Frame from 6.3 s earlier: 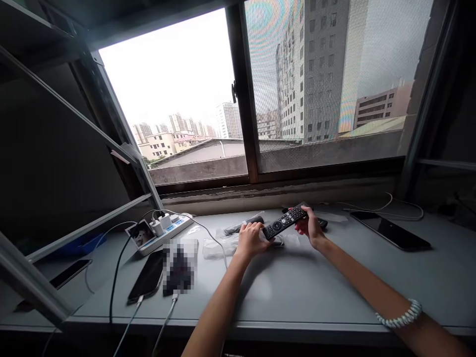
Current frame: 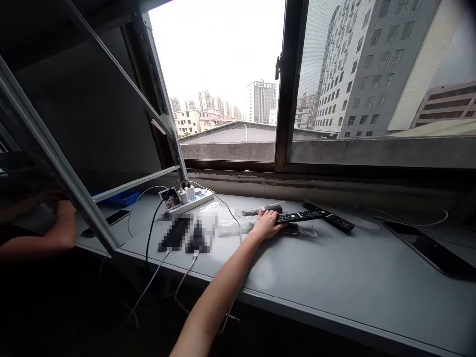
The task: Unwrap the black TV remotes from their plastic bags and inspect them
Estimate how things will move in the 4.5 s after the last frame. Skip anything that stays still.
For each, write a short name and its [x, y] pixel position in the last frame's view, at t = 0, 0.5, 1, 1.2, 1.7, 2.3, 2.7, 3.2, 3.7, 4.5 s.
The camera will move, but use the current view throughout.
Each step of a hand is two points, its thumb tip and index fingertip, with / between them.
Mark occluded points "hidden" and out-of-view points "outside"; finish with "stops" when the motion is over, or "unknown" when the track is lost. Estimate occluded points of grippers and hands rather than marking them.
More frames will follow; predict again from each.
black TV remote with white buttons: [297, 216] [298, 218] [300, 213] [300, 214] [307, 207] [306, 201] [319, 203] [312, 210] [312, 208] [311, 198]
left hand: [287, 224]/[279, 220] [287, 225]/[279, 220] [286, 223]/[281, 212] [286, 224]/[280, 212] [268, 213]/[274, 199] [260, 211]/[265, 211] [267, 210]/[272, 207] [281, 220]/[281, 211] [286, 223]/[279, 217] [275, 209]/[276, 213]

